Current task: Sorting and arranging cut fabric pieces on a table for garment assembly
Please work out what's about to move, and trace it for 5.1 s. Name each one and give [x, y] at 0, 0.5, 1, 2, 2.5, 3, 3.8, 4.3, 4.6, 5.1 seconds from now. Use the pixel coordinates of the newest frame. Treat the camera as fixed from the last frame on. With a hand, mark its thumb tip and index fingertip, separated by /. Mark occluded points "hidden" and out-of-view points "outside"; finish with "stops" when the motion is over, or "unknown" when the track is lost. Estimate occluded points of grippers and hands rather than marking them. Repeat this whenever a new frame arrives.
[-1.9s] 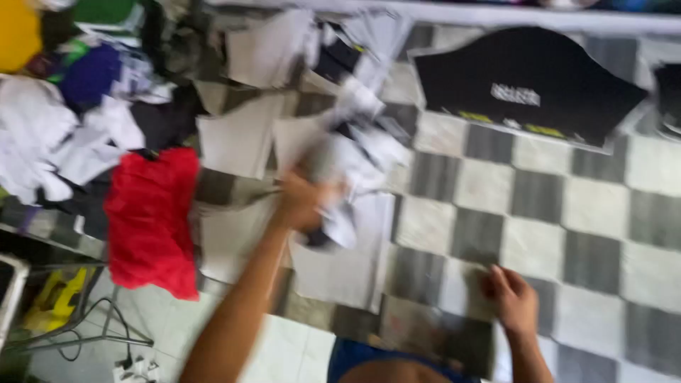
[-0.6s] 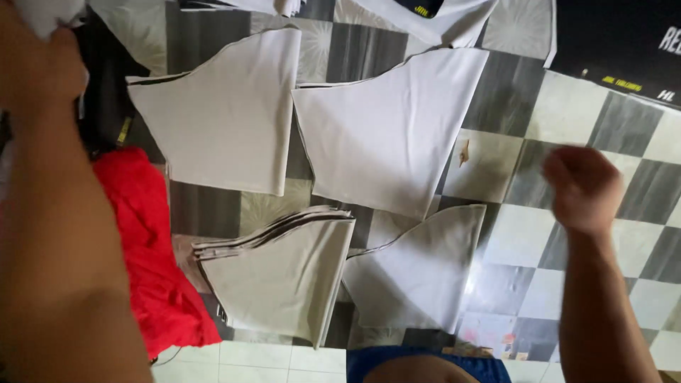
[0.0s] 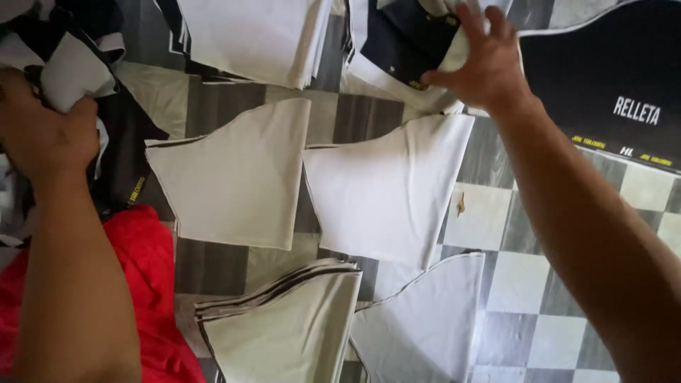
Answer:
crumpled black and white fabric bundle: [64, 85] [60, 77] [129, 91] stops
stack of folded white and black sleeves: [404, 48] [438, 6] outside [561, 337] [547, 362] [532, 355] [521, 348] stops
plain black sleeve piece: hidden hidden hidden [570, 344] [573, 343] [623, 325] outside [630, 233] [616, 230] [652, 277]
left hand: [90, 98]/[33, 82] [97, 107]/[38, 83] [158, 128]/[125, 130] [567, 342]/[577, 314] [585, 378]/[589, 345] [551, 371]/[559, 347] outside [549, 257]/[547, 238] [532, 257]/[534, 233] [594, 285]/[586, 264]
right hand: [427, 85]/[457, 9] [469, 25]/outside outside [600, 359]/[593, 344] [647, 359]/[651, 353] [626, 350]/[637, 341] outside outside [673, 295]/[677, 288] outside

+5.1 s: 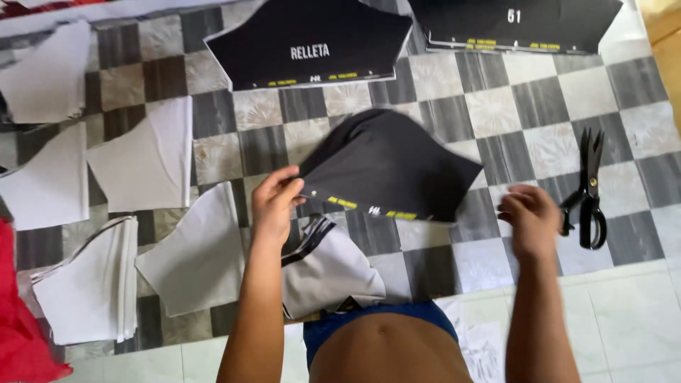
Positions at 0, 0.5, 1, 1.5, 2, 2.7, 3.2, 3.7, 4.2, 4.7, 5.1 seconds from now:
plain black sleeve piece: [385, 168] [373, 178] [365, 149] [375, 119] [377, 154] [375, 187] stops
black sleeve piece printed RELLETA: [309, 40] [309, 40] [309, 40] [309, 40] [309, 40] [309, 40] [311, 38] [310, 38] [295, 119] [373, 99] [376, 137]
left hand: [301, 182]/[294, 168] [282, 220]/[273, 202] [266, 132]/[266, 128] [277, 168]/[271, 157] [293, 201]/[291, 191] [242, 103]/[240, 98] [240, 95]/[237, 93] [250, 107]/[245, 103] [191, 182]/[186, 175] [256, 117]/[244, 105] [292, 186]/[288, 176]
right hand: [501, 198]/[506, 190] [434, 231]/[438, 224] [461, 143]/[468, 143] [468, 155]/[476, 152] [459, 193]/[462, 184] [419, 109]/[422, 102] [396, 79]/[398, 79] [332, 94]/[328, 121] [396, 100]/[403, 113] [500, 85]/[493, 98] [457, 177]/[458, 179]

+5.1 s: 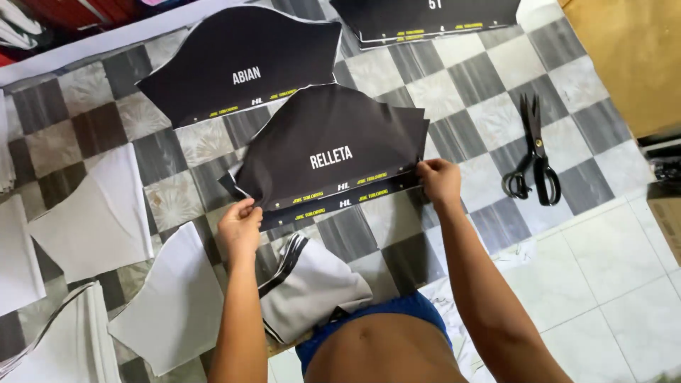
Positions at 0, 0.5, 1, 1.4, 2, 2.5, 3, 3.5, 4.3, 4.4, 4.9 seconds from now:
plain black sleeve piece: [343, 202] [343, 202] [343, 202] [344, 188] [345, 167] [347, 158] [339, 156] [295, 197] [129, 202] [154, 203] [159, 204]
black sleeve piece printed RELLETA: [330, 144] [332, 159] [334, 159] [331, 156] [331, 159] [329, 159] [325, 162] [263, 220] [65, 218] [97, 217] [97, 220]
left hand: [259, 209]/[252, 200] [259, 220]/[251, 211] [256, 219]/[253, 217] [410, 190]/[407, 190] [400, 187]/[396, 170] [298, 213]/[287, 205] [298, 205]/[293, 202] [214, 223]/[208, 214] [42, 259]/[40, 253] [73, 263]/[74, 257] [72, 274]/[74, 260]
right hand: [418, 165]/[420, 165] [418, 179]/[422, 177] [428, 141]/[430, 137] [420, 134]/[426, 128] [388, 127]/[393, 116] [284, 159]/[287, 142] [364, 189]/[372, 185] [305, 189]/[307, 182] [133, 237]/[134, 229] [154, 246]/[157, 238] [164, 227]/[171, 219]

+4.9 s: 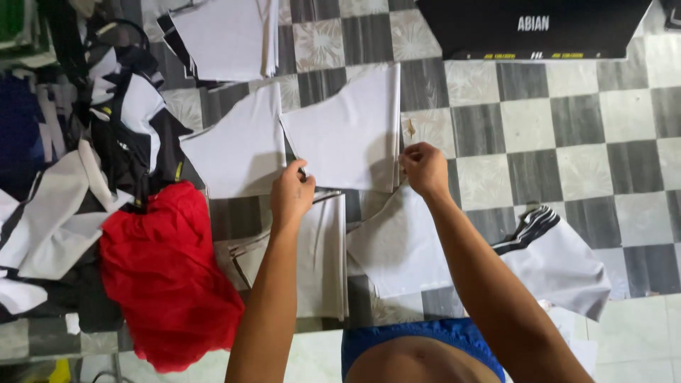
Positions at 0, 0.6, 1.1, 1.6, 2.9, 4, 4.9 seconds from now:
plain black sleeve piece: hidden hidden hidden hidden [613, 280] outside outside
left hand: [310, 179]/[307, 166] [314, 182]/[308, 168] [315, 181]/[309, 173] [314, 179]/[306, 169] [647, 291]/[637, 296] outside outside
right hand: [401, 158]/[404, 152] [392, 84]/[400, 84] [397, 76]/[401, 77] [396, 137]/[401, 142] [675, 280]/[676, 264] outside outside

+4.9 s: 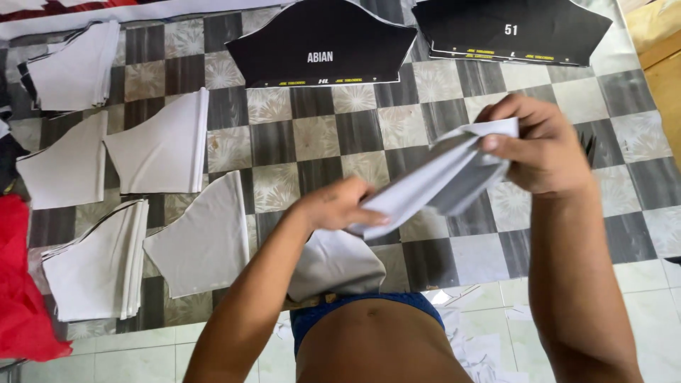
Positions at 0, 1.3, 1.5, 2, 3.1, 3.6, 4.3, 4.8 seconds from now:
plain black sleeve piece: [447, 176] [373, 130] [376, 145] [376, 196] stops
black sleeve piece printed ABIAN: [321, 45] [321, 45] [321, 45] [321, 45] [328, 59] [369, 127] stops
left hand: [384, 220]/[388, 205] [307, 170]/[302, 156] [307, 184]/[303, 171] [269, 117]/[268, 120] [259, 97]/[254, 96] [296, 169]/[293, 162] [289, 172]/[276, 163] [287, 166]/[284, 166]
right hand: [485, 145]/[485, 137] [435, 167]/[439, 154] [439, 175]/[444, 163] [427, 127]/[431, 125] [416, 81]/[418, 80] [461, 159]/[465, 152] [447, 160]/[450, 162] [447, 153]/[452, 153]

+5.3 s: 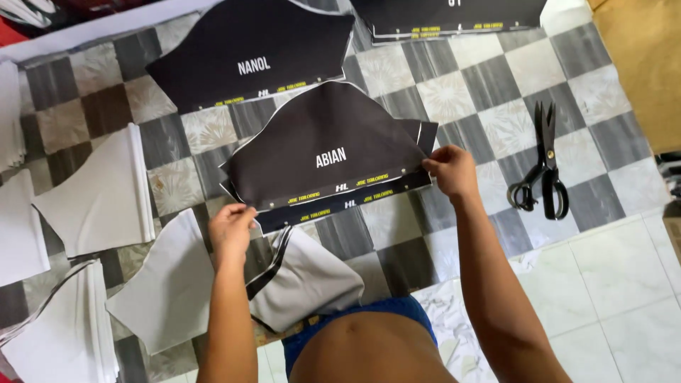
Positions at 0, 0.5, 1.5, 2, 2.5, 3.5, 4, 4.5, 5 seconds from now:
plain black sleeve piece: [346, 202] [346, 202] [346, 202] [346, 202] [350, 189] [360, 159] [340, 156] [331, 166] [334, 161]
black sleeve piece printed ABIAN: [330, 147] [334, 163] [339, 163] [335, 162] [331, 150] [359, 159] [325, 161] [305, 175] [321, 166]
left hand: [253, 209]/[246, 207] [263, 226]/[254, 216] [239, 187]/[232, 186] [236, 185]/[228, 184] [256, 168]/[245, 153] [438, 180]/[437, 169] [318, 205]/[314, 199] [295, 217]/[282, 220] [292, 201]/[287, 197]
right hand: [423, 162]/[430, 159] [424, 183]/[433, 180] [433, 132]/[439, 128] [433, 127]/[438, 123] [429, 128]/[436, 120] [435, 110]/[435, 104] [301, 152]/[303, 144] [339, 156]/[348, 152] [362, 170]/[363, 170]

